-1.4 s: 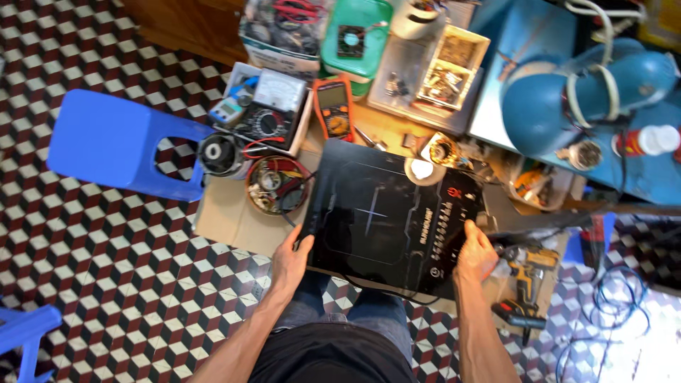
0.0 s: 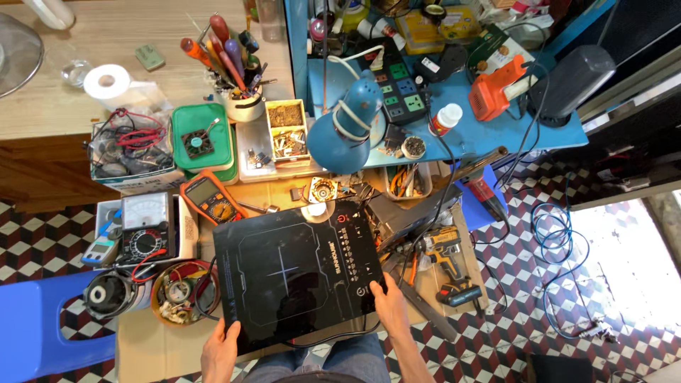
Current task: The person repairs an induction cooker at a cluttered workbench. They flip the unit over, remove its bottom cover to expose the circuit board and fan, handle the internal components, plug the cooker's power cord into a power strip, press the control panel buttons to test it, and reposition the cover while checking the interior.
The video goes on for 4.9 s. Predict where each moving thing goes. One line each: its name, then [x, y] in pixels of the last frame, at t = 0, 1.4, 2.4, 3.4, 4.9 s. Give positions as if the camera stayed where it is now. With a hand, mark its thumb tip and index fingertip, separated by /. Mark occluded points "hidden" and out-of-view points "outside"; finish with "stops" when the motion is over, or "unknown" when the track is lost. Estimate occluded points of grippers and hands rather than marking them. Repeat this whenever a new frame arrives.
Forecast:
left hand: [239, 318]/[223, 313] [206, 235]/[198, 234] [211, 223]/[207, 234] [230, 245]/[206, 251] [300, 280]/[261, 262]
right hand: [375, 284]/[379, 274] [380, 298]/[375, 303] [376, 295]/[374, 302] [371, 258]/[370, 249] [422, 88]/[424, 87]

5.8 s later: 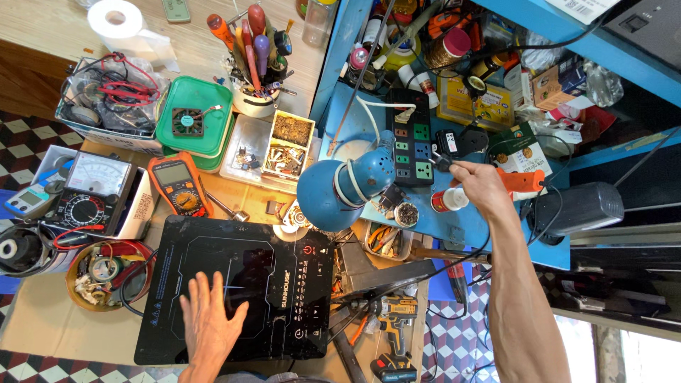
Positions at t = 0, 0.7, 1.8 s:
black power cord with plug: [443, 164] [438, 169] [440, 149]
left hand: [247, 306]/[216, 272] [281, 309]/[261, 262] [276, 310]/[260, 263]
right hand: [451, 169]/[448, 166] [443, 170]/[449, 165] [447, 147]/[454, 142]

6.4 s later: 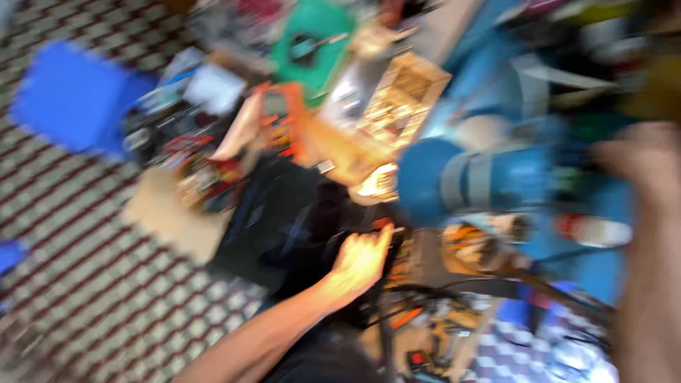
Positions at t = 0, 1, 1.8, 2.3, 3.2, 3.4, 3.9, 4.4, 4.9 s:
black power cord with plug: hidden [567, 159] [589, 159] [587, 160] [583, 158] [584, 157] [581, 159] stops
left hand: [379, 252]/[388, 222] [522, 211]/[541, 178] [521, 214]/[545, 176] [513, 215]/[548, 180] [542, 186]/[543, 165] [541, 200]/[551, 174] [538, 206]/[554, 180] [540, 210]/[554, 179] [539, 192]/[551, 174]
right hand: [600, 151]/[614, 153] [574, 158]/[577, 142] [602, 155]/[600, 150] [603, 157]/[601, 150] [589, 142]/[596, 141] [590, 159]/[594, 162] [588, 148]/[593, 152] [583, 146]/[590, 143] [586, 151]/[592, 147]

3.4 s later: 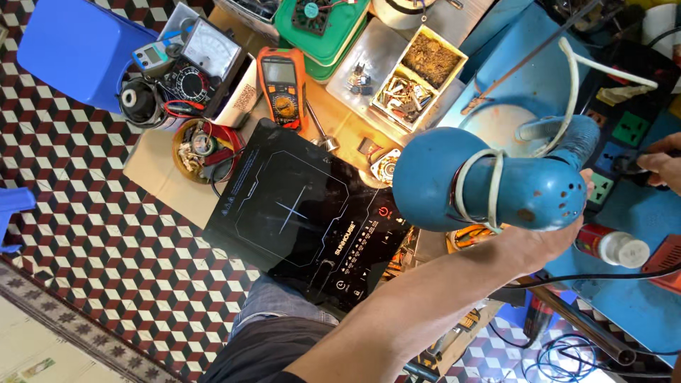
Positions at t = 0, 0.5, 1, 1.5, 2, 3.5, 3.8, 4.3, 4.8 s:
black power cord with plug: [628, 164] [624, 166] [623, 165] [622, 168] outside [584, 160] stops
left hand: [568, 208]/[585, 181] [563, 214]/[587, 188] [565, 218]/[587, 187] [567, 200]/[585, 183] [543, 220]/[582, 181] [547, 220]/[592, 183] [551, 220]/[590, 176] [550, 223]/[588, 180] [551, 226]/[583, 174]
right hand: [634, 167]/[639, 171] [635, 155]/[640, 159] [630, 151]/[639, 149] [632, 158]/[640, 154] [661, 151]/[671, 135] [595, 171]/[596, 157] [593, 171]/[593, 154] [594, 171]/[594, 157] [594, 172]/[594, 161]

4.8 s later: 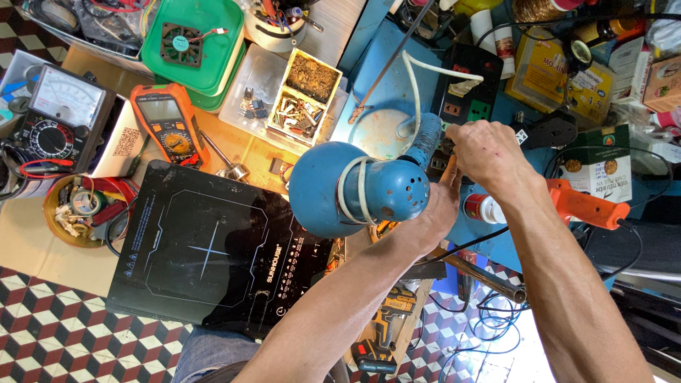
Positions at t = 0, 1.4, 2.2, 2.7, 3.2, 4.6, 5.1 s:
black glass induction cooker top: [220, 252] [220, 252] [220, 252] [220, 252] [220, 252] [255, 235] [254, 242]
black power cord with plug: [448, 144] [471, 166] [465, 165] hidden hidden [478, 164] [478, 164]
left hand: [442, 200]/[452, 153] [410, 206]/[434, 173] [411, 202]/[429, 180] [438, 196]/[435, 177] [439, 197]/[436, 177] [157, 231]/[150, 213] [181, 208]/[176, 192]
right hand: [457, 150]/[456, 142] [476, 164]/[479, 165] [473, 161]/[480, 161] unknown

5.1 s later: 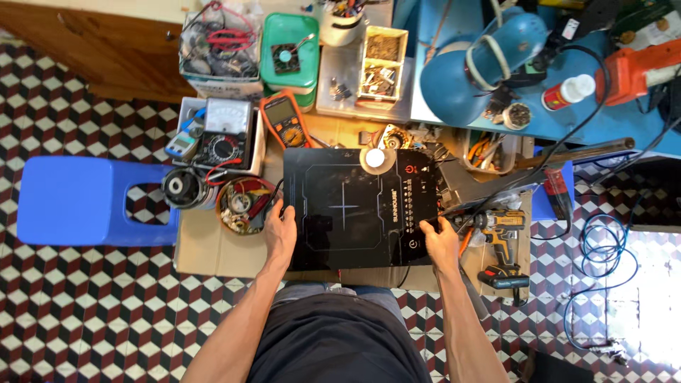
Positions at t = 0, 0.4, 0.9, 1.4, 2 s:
black glass induction cooker top: [360, 209] [355, 216] [348, 214] [360, 243] [370, 289]
left hand: [291, 203]/[280, 195] [294, 202]/[278, 197] [282, 195]/[267, 194] [231, 227]/[245, 216] [212, 270]/[236, 274]
right hand: [423, 221]/[436, 215] [415, 220]/[428, 210] [416, 222]/[429, 218] [463, 255]/[450, 246] [459, 292]/[453, 275]

